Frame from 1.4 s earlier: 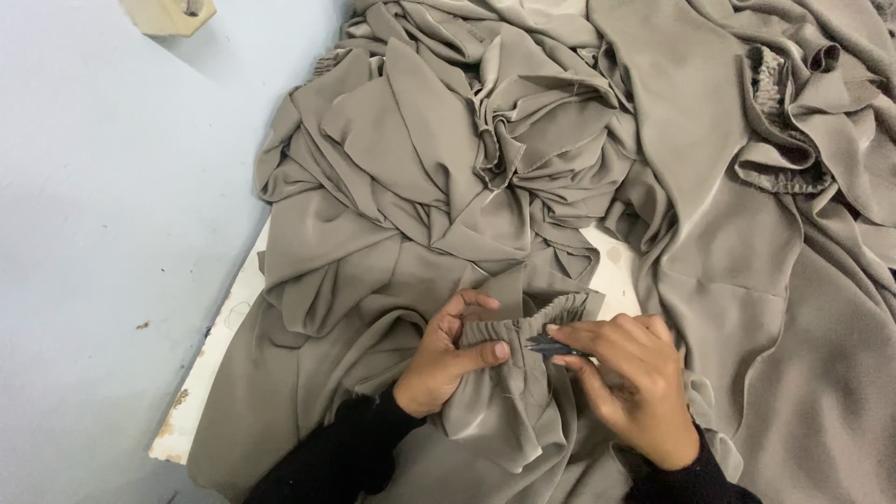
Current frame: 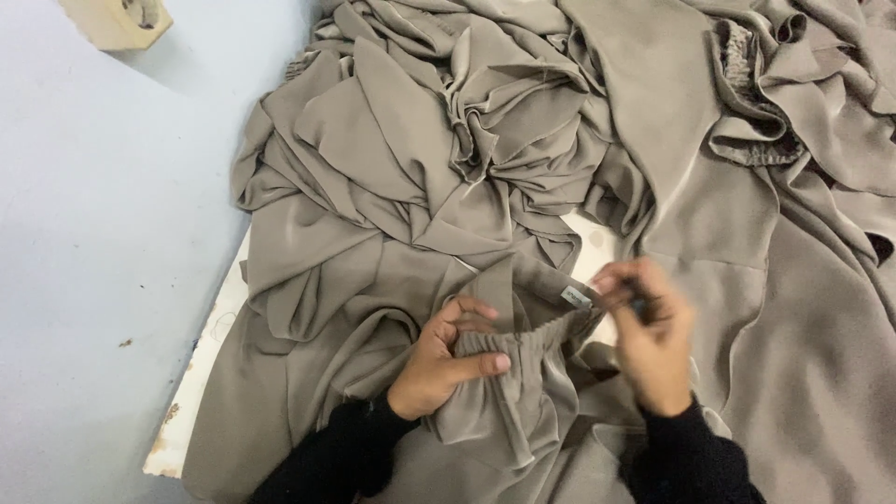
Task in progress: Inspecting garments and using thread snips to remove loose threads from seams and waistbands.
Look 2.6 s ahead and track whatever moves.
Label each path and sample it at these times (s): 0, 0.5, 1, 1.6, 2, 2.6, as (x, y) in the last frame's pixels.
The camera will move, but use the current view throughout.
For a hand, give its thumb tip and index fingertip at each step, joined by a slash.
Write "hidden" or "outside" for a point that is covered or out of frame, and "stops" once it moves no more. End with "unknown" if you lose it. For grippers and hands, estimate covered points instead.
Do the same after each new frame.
taupe garment with elastic waistband: (515, 396) (491, 382) stops
teal-handled thread snips: (636, 301) (547, 416) (541, 342) (529, 351) (566, 343) (589, 351)
left hand: (507, 363)/(492, 321) (487, 333)/(471, 302) (482, 329)/(467, 302) (489, 336)/(470, 308) (489, 335)/(473, 309) (483, 325)/(472, 303)
right hand: (604, 300)/(595, 293) (539, 403)/(518, 417) (531, 348)/(533, 332) (518, 354)/(525, 341) (530, 355)/(541, 317) (537, 346)/(533, 331)

